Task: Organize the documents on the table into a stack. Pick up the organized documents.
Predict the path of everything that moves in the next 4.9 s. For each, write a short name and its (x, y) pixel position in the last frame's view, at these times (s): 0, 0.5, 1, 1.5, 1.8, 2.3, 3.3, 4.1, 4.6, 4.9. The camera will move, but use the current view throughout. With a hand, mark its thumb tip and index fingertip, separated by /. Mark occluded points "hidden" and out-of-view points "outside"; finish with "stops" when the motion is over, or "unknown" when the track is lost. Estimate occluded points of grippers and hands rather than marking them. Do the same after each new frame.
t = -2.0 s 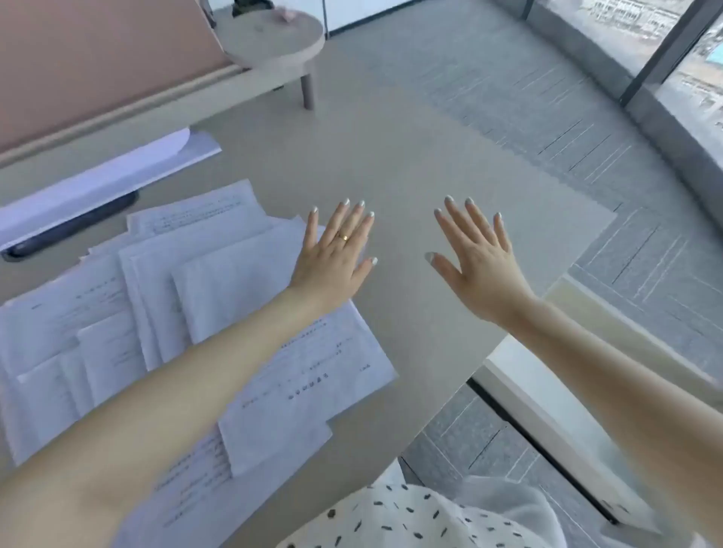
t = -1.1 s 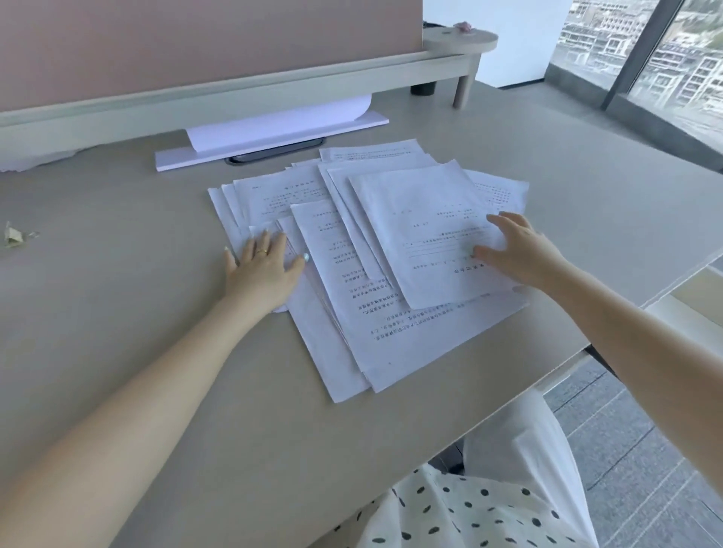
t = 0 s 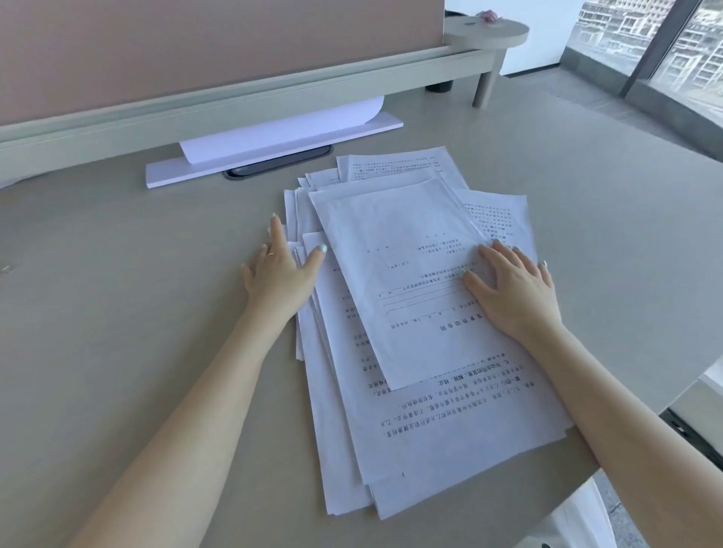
stack of white printed documents: (412, 311) (413, 316) (448, 335) (527, 278) (639, 157) (645, 167) (709, 91) (677, 148) (703, 140) (664, 159)
left hand: (318, 246)/(272, 215) (319, 224)/(322, 227) (389, 259)/(391, 234) (484, 220)/(494, 196) (597, 65)/(625, 15) (622, 78)/(637, 60) outside (628, 9)/outside (623, 27)/(656, 26) (593, 147)/(576, 146)
right hand: (465, 270)/(478, 243) (468, 272)/(480, 246) (509, 305)/(520, 273) (682, 212)/(676, 220) outside outside outside outside outside (720, 210)/(698, 203)

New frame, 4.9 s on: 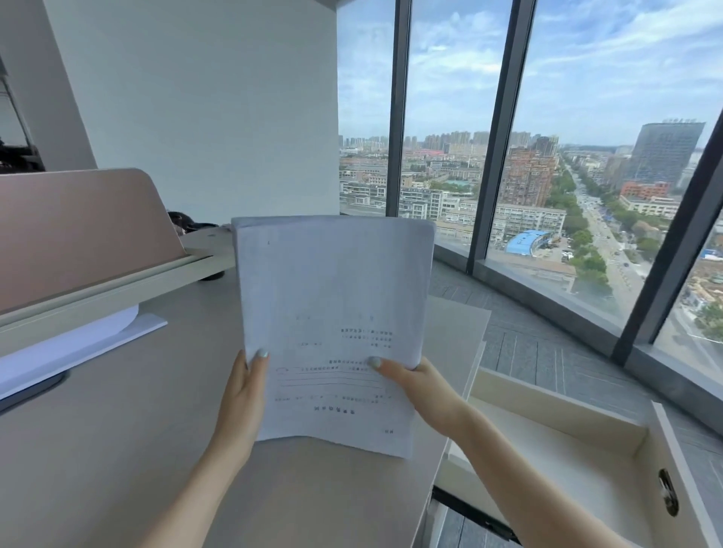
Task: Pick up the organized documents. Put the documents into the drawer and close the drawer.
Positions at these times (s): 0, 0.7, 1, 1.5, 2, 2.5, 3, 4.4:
stack of white printed documents: (333, 330) (602, 341) (612, 389) (590, 436) (533, 443) (536, 452) (563, 455) (563, 455)
light wooden desk drawer: (559, 463) (559, 463) (559, 463) (559, 463) (559, 463) (559, 463) (559, 463) (488, 443)
left hand: (269, 344)/(273, 335) (531, 352)/(540, 347) (566, 420)/(569, 408) (560, 478)/(542, 439) (539, 509)/(514, 466) (544, 505)/(509, 460) (557, 465)/(539, 412) (444, 406)/(454, 391)
right hand: (370, 362)/(361, 357) outside/(642, 353) (635, 445)/(629, 437) (644, 467)/(640, 462) (584, 467)/(585, 466) (605, 482)/(628, 478) outside/(668, 523) outside/(580, 501)

